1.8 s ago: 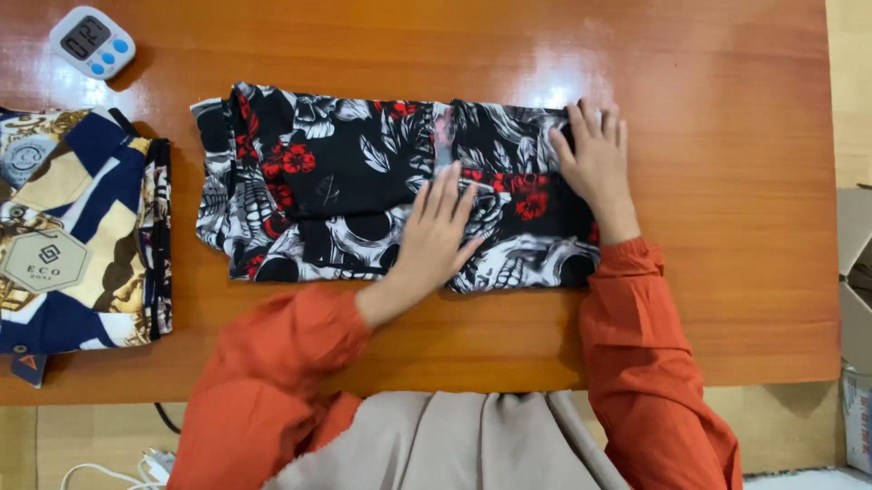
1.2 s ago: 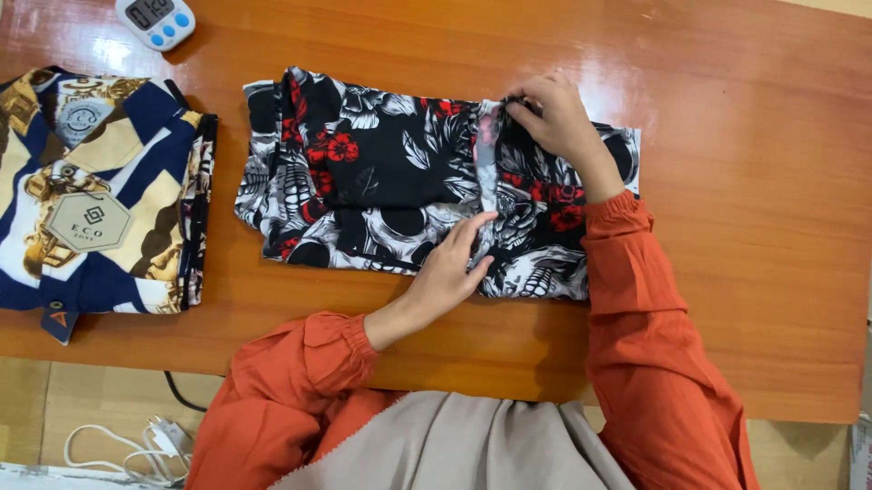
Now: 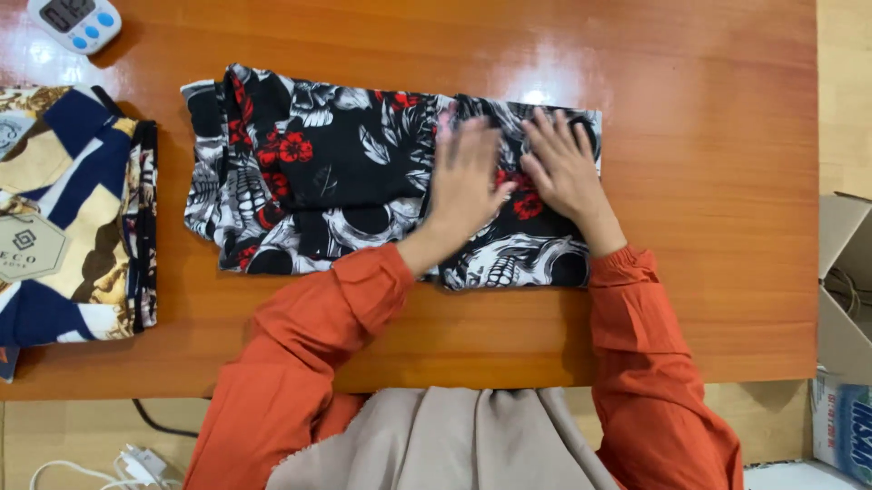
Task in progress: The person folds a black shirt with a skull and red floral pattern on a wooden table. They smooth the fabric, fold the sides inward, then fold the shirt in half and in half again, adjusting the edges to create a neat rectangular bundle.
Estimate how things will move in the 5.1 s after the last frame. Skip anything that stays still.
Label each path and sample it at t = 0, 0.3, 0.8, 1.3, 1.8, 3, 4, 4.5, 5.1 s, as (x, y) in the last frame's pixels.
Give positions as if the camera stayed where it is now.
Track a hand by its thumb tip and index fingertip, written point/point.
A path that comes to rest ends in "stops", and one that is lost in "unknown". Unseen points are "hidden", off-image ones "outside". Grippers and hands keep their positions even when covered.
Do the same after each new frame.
left hand: (514, 184)/(496, 131) (526, 174)/(503, 117) (504, 175)/(483, 122) (501, 176)/(481, 124) (500, 178)/(478, 126) (496, 167)/(478, 112) (508, 157)/(510, 120) (492, 140)/(449, 86) (505, 258)/(508, 200)
right hand: (524, 161)/(524, 121) (571, 148)/(561, 118) (581, 152)/(568, 124) (580, 154)/(563, 128) (591, 153)/(576, 128) (618, 152)/(613, 122) (555, 150)/(563, 118) (551, 123)/(587, 109) (516, 213)/(543, 175)

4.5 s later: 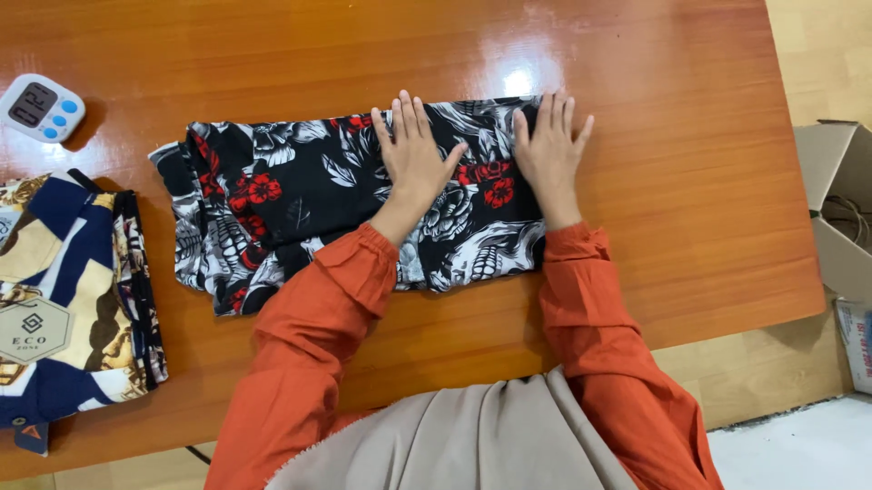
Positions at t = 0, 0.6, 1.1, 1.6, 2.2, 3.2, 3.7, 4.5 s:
black shirt with skull and red floral pattern: (365, 204) (365, 204) (365, 204) (365, 204) (365, 204) (376, 197) (375, 198) (386, 191)
left hand: (465, 142)/(412, 99) (497, 255)/(488, 199) (472, 276)/(483, 259) (473, 279)/(481, 269) (481, 326)/(486, 268) (425, 110)/(418, 91) (482, 207)/(473, 155) (563, 223)/(580, 206)
right hand: (518, 114)/(552, 92) (498, 210)/(517, 169) (514, 265)/(538, 213) (568, 261)/(541, 247) (505, 278)/(498, 245) (411, 298)/(407, 260) (502, 221)/(504, 195) (546, 97)/(549, 62)

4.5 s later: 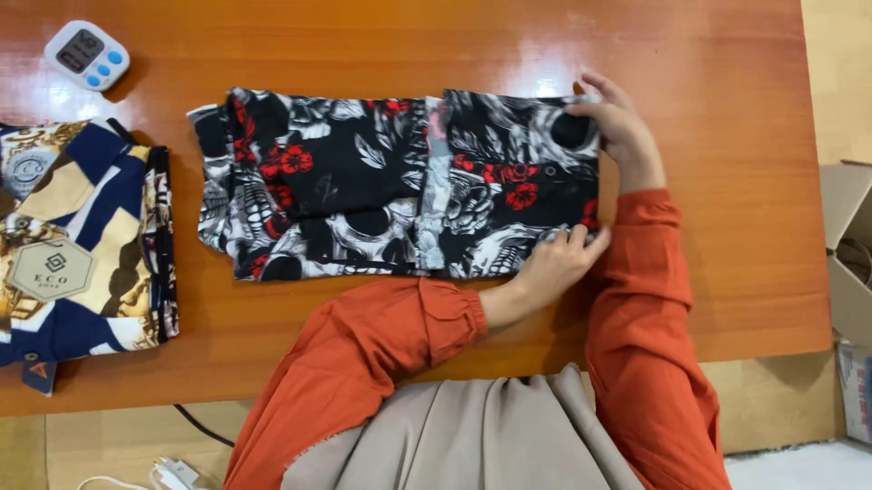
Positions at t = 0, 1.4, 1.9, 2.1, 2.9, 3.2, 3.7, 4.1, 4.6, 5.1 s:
black shirt with skull and red floral pattern: (406, 185) (383, 213) (392, 208) (389, 205) (393, 207) (387, 213) (388, 201) (382, 193) (399, 196) (407, 215)
left hand: (580, 235)/(599, 220) (285, 187)/(259, 162) (291, 186)/(276, 160) (300, 192)/(283, 169) (311, 221)/(271, 185) (329, 220)/(273, 188) (337, 179)/(283, 144) (406, 252)/(359, 205) (373, 297)/(361, 297) (326, 291)/(323, 297)
right hand: (574, 110)/(581, 75) (477, 224)/(506, 215) (436, 106)/(443, 99) (435, 105)/(447, 100) (444, 137)/(456, 113) (432, 142)/(448, 107) (405, 139)/(411, 91) (423, 199)/(421, 154) (499, 207)/(508, 202) (500, 264)/(501, 268)

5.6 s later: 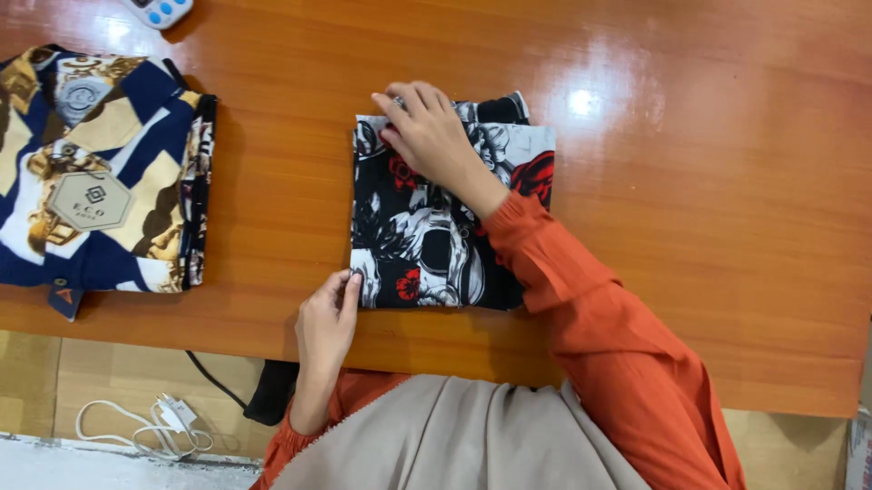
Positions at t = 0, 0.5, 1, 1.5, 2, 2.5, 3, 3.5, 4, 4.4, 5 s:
black shirt with skull and red floral pattern: (450, 204) (456, 205) (451, 210) (469, 189) (479, 200) (466, 205) (459, 216) (463, 212) (472, 218) stops
left hand: (355, 279)/(352, 279) (369, 259)/(340, 230) (402, 239)/(343, 197) (416, 138)/(382, 88) (387, 108)/(388, 73) (411, 298)/(387, 318) (383, 137)/(373, 127) (380, 122)/(379, 125) (559, 242)/(569, 244) (568, 223)/(578, 227) (571, 161)/(566, 161)
right hand: (383, 126)/(379, 92) (386, 173)/(376, 136) (517, 182)/(554, 139) (554, 165)/(571, 152) (471, 301)/(448, 280) (496, 127)/(498, 89) (578, 238)/(588, 236) (567, 162)/(568, 166) (584, 254)/(578, 252) (581, 254)/(559, 271) (557, 294)/(548, 300)

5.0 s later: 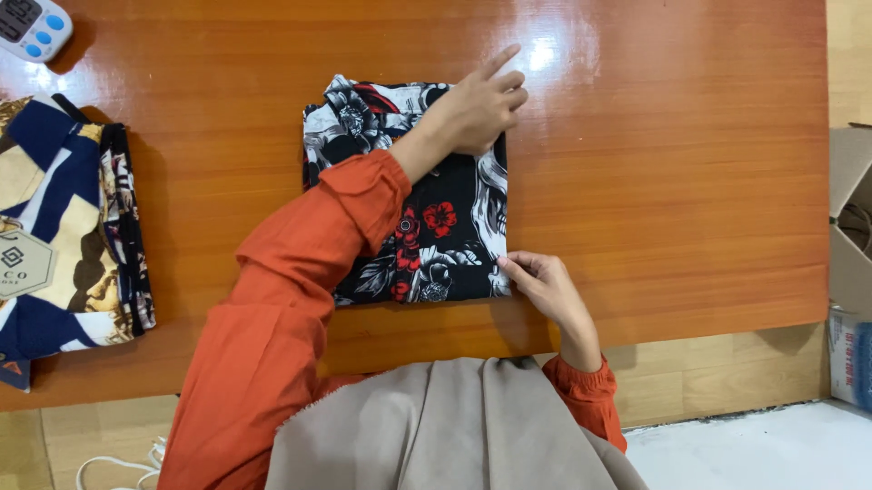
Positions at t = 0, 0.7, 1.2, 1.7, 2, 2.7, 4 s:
black shirt with skull and red floral pattern: (409, 196) (408, 191) (394, 186) (393, 188) (382, 196) (383, 196) (375, 184)
left hand: (499, 120)/(495, 121) (486, 102)/(498, 80) (284, 93)/(288, 104) (254, 80)/(271, 93) (285, 188)/(283, 193) (295, 247)/(284, 242) (259, 234)/(248, 231)
right hand: (502, 262)/(496, 268) (513, 257)/(515, 286) (483, 115)/(487, 122) (480, 97)/(488, 107) (394, 118)/(391, 93) (296, 110)/(300, 121) (434, 56)/(420, 34)

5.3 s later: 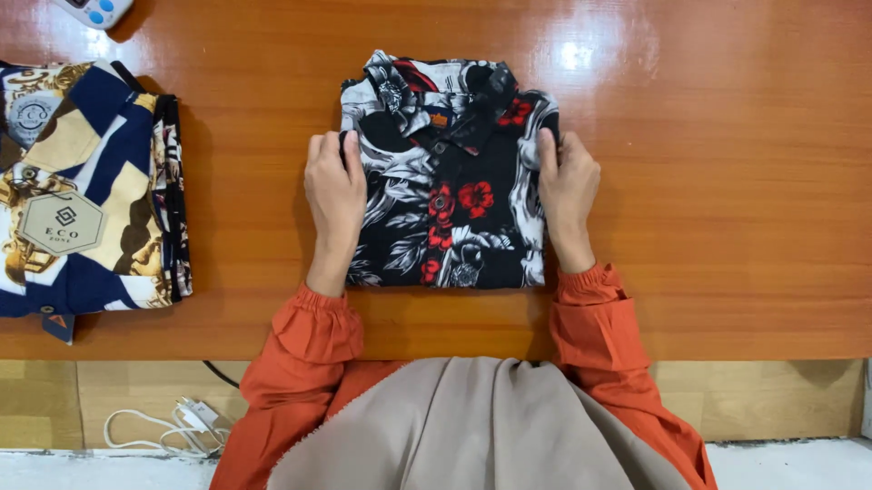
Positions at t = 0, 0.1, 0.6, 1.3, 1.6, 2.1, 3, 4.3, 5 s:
black shirt with skull and red floral pattern: (448, 177) (448, 178) (448, 186) stops
left hand: (353, 132)/(350, 154) (357, 136)/(354, 154) (348, 253)/(347, 235) (369, 272)/(366, 255) (372, 263)/(372, 255) (350, 255)/(364, 254) (360, 276)/(354, 288) (361, 234)/(358, 243) (355, 191)/(350, 209)
right hand: (544, 132)/(547, 156) (544, 132)/(548, 157) (537, 248)/(547, 245) (536, 248)/(537, 250) (551, 240)/(544, 241) (543, 248)/(542, 248) (539, 279)/(539, 296) (534, 253)/(536, 257) (534, 182)/(547, 206)

